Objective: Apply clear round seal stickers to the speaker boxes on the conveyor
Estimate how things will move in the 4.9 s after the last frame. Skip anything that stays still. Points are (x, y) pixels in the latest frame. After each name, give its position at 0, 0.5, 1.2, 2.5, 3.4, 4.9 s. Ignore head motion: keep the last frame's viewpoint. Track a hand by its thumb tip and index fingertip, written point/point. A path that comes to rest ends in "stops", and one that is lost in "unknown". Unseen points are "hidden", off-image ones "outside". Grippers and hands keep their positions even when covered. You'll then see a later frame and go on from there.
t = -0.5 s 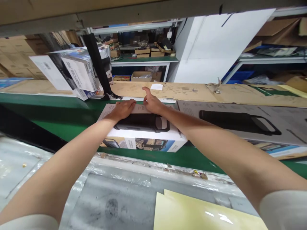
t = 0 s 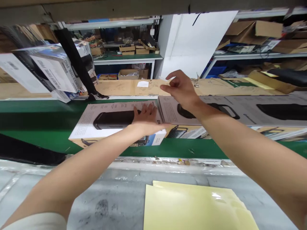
speaker box with black speaker picture: (118, 124) (89, 120) (84, 122) (76, 121) (86, 119) hidden
left hand: (169, 118)/(155, 105) (127, 118)/(122, 106) (122, 120)/(117, 105) (114, 119)/(108, 104) (111, 115)/(112, 117) outside
right hand: (158, 86)/(162, 80) (136, 104)/(143, 99) (116, 109)/(123, 102) (121, 108)/(110, 102) (174, 165)/(159, 160) unknown

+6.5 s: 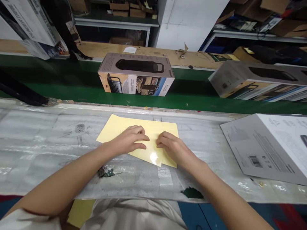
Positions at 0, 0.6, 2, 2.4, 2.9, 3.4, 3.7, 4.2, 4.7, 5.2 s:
speaker box with black speaker picture: (137, 74) (137, 74) (137, 74) (137, 74) (137, 74) (123, 73) (120, 72) (120, 75) (118, 73) (148, 85)
yellow sticker sheet: (134, 139) (137, 139) (140, 139) (140, 139) (139, 143) (136, 131) stops
left hand: (146, 146)/(149, 142) (146, 146)/(149, 144) (146, 146)/(150, 144) (146, 146)/(150, 144) (145, 147)/(149, 145) (116, 82)/(116, 74) (113, 82)/(115, 74) (112, 82)/(113, 74) (78, 60)/(75, 60) (107, 73)/(108, 71)
right hand: (162, 142)/(158, 147) (169, 143)/(169, 143) (160, 157)/(152, 145) (162, 160)/(153, 149) (184, 137)/(195, 115) (120, 75)/(111, 58) (116, 75)/(102, 60) (112, 76)/(109, 52) (108, 72)/(109, 50) (95, 51)/(103, 54)

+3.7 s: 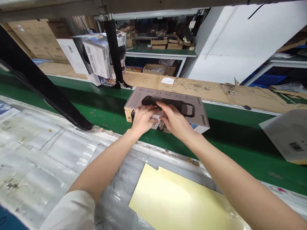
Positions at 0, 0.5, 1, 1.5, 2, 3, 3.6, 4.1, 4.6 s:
speaker box with black speaker picture: (166, 111) (163, 112) (161, 110) (199, 133) (194, 132) (176, 124) (173, 119) stops
yellow sticker sheet: (185, 203) (185, 203) (185, 203) (185, 203) (185, 203) (185, 203) (188, 212) hidden hidden
stack of yellow sticker sheets: (194, 200) (194, 200) (194, 200) (194, 200) (194, 200) (194, 200) (196, 209) (194, 206) (198, 209)
left hand: (155, 118)/(159, 111) (154, 118)/(157, 110) (128, 96)/(125, 94) (154, 113)/(152, 107) (158, 117)/(159, 107) (152, 113)/(148, 105) (186, 184)/(183, 169) unknown
right hand: (163, 117)/(155, 104) (157, 115)/(159, 91) (154, 110)/(159, 89) (153, 99)/(158, 98) (150, 106)/(150, 99) (151, 107)/(148, 110) outside outside (154, 205)/(152, 212)

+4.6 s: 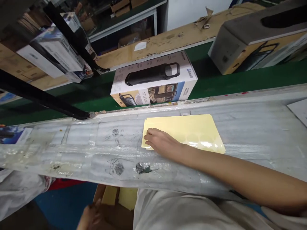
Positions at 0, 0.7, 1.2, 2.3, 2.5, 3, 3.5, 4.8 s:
speaker box with black speaker picture: (153, 80) (153, 80) (153, 80) (153, 80) (153, 80) (153, 80) (141, 90) (128, 87)
stack of yellow sticker sheets: (183, 134) (182, 136) (181, 135) (184, 133) (188, 135) (187, 133) (179, 116) (179, 116)
right hand: (148, 141)/(148, 145) (163, 142)/(160, 142) (163, 141)/(160, 142) (178, 141)/(159, 135) (177, 142)/(161, 137) (181, 144)/(172, 136) (135, 58)/(134, 35) (157, 57)/(162, 55)

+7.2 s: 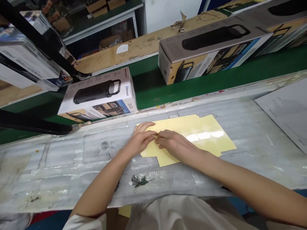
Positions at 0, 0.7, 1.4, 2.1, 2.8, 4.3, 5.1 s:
speaker box with black speaker picture: (213, 49) (213, 49) (213, 49) (213, 49) (213, 49) (184, 58) (174, 66)
stack of yellow sticker sheets: (187, 139) (184, 140) (182, 140) (181, 141) (176, 137) stops
left hand: (154, 136)/(159, 136) (154, 136)/(160, 136) (151, 136)/(158, 139) (150, 135)/(158, 138) (163, 127)/(160, 126) (175, 73)/(177, 60) (142, 67)/(139, 68)
right hand: (162, 142)/(158, 146) (173, 142)/(170, 138) (175, 143)/(156, 134) (172, 145)/(158, 137) (238, 123)/(263, 93) (180, 67)/(185, 41) (144, 48)/(148, 46)

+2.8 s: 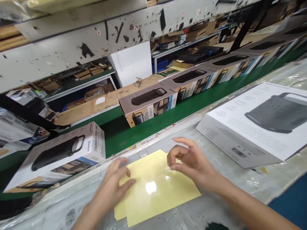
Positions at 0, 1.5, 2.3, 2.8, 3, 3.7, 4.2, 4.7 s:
speaker box with black speaker picture: (146, 104) (140, 110) (135, 115) (133, 117) (133, 116) (133, 118) (134, 114) (133, 117)
stack of yellow sticker sheets: (156, 187) (156, 187) (156, 187) (156, 187) (156, 187) (156, 187) (156, 187) (162, 184)
left hand: (133, 173)/(131, 173) (138, 119)/(136, 110) (112, 119)/(111, 119) (112, 120)/(111, 115) (111, 121)/(110, 116) unknown
right hand: (170, 164)/(170, 142) (138, 116)/(135, 103) (107, 112)/(112, 108) (102, 120)/(102, 113) (103, 121)/(101, 114) (106, 119)/(103, 123) (121, 128)/(116, 131) (139, 190)/(138, 194)

